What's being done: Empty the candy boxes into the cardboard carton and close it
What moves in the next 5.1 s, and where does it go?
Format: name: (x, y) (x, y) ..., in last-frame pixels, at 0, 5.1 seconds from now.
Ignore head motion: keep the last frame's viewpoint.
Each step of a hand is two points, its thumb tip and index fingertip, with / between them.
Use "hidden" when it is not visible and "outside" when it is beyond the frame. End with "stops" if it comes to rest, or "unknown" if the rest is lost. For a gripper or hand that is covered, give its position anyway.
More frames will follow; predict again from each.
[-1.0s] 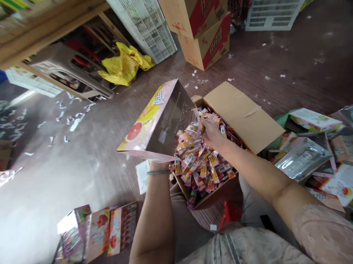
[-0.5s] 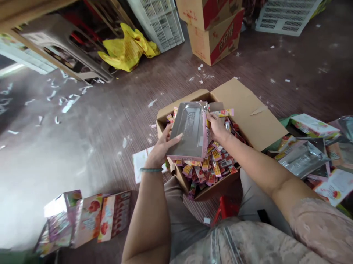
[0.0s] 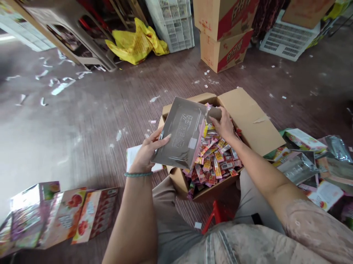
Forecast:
green lime and guava candy box: (134, 157) (139, 173)
left hand: (172, 137)/(171, 128) (145, 174)/(129, 175)

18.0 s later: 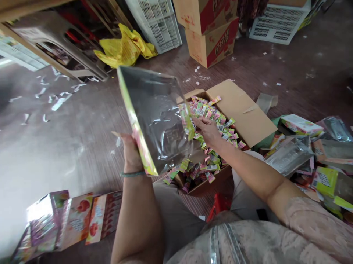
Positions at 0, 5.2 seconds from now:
orange and white strawberry candy box: (103, 217) (104, 210)
left hand: (124, 123)/(154, 119) (111, 213)/(91, 228)

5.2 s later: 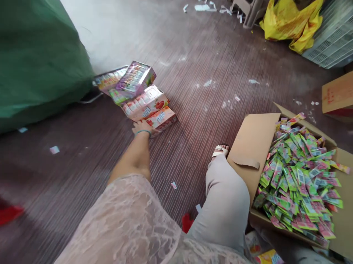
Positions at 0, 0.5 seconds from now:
orange and white strawberry candy box: (160, 120) (172, 134)
left hand: (163, 129)/(145, 121) (170, 143)/(160, 139)

